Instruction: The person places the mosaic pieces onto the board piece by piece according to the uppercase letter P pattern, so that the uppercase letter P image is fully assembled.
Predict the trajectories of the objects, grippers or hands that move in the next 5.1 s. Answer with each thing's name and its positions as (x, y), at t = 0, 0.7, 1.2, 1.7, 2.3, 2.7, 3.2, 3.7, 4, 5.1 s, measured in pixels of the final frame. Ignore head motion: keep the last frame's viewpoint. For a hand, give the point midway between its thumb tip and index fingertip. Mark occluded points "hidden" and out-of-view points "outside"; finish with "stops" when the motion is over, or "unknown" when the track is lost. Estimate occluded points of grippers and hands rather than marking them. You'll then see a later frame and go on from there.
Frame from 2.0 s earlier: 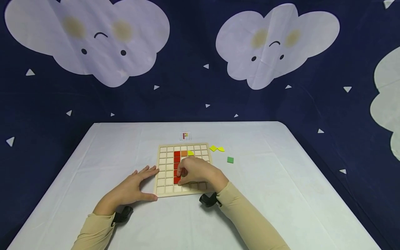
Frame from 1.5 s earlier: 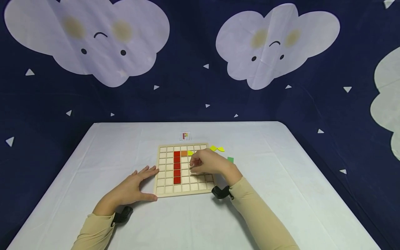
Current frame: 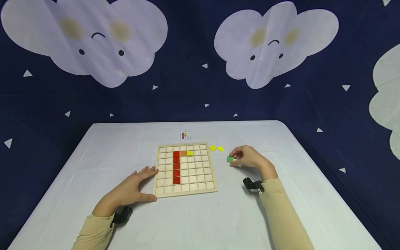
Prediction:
green square tile: (230, 159) (230, 158) (230, 159) (230, 158) (217, 155) (204, 157) (189, 163) (185, 165) stops
right hand: (231, 162) (232, 160) (232, 160) (231, 160) (219, 157) (205, 159) (191, 165) (186, 167) (186, 167) (197, 153)

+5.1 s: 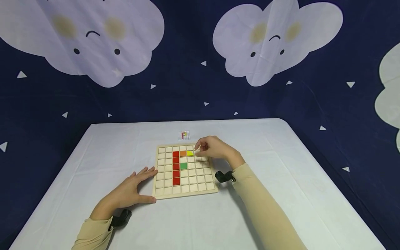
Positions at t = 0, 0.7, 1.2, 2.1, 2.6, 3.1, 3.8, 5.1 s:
yellow curved tile: hidden (220, 147) (220, 148) (222, 148) (222, 148) (223, 149) (214, 152) (192, 163)
right hand: (196, 154) (221, 148) (220, 151) (222, 150) (222, 150) (222, 151) (213, 154) (192, 165)

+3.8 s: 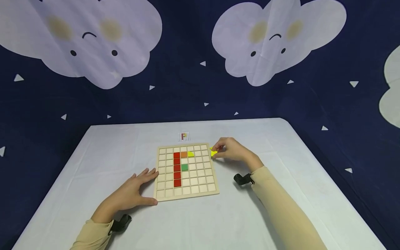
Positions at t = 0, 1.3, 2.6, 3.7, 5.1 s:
yellow curved tile: (214, 153) (192, 165) stops
yellow curved tile: (213, 149) (213, 149) hidden (214, 149) (199, 150)
right hand: (213, 155) (192, 167) (204, 155) (215, 150) (201, 151)

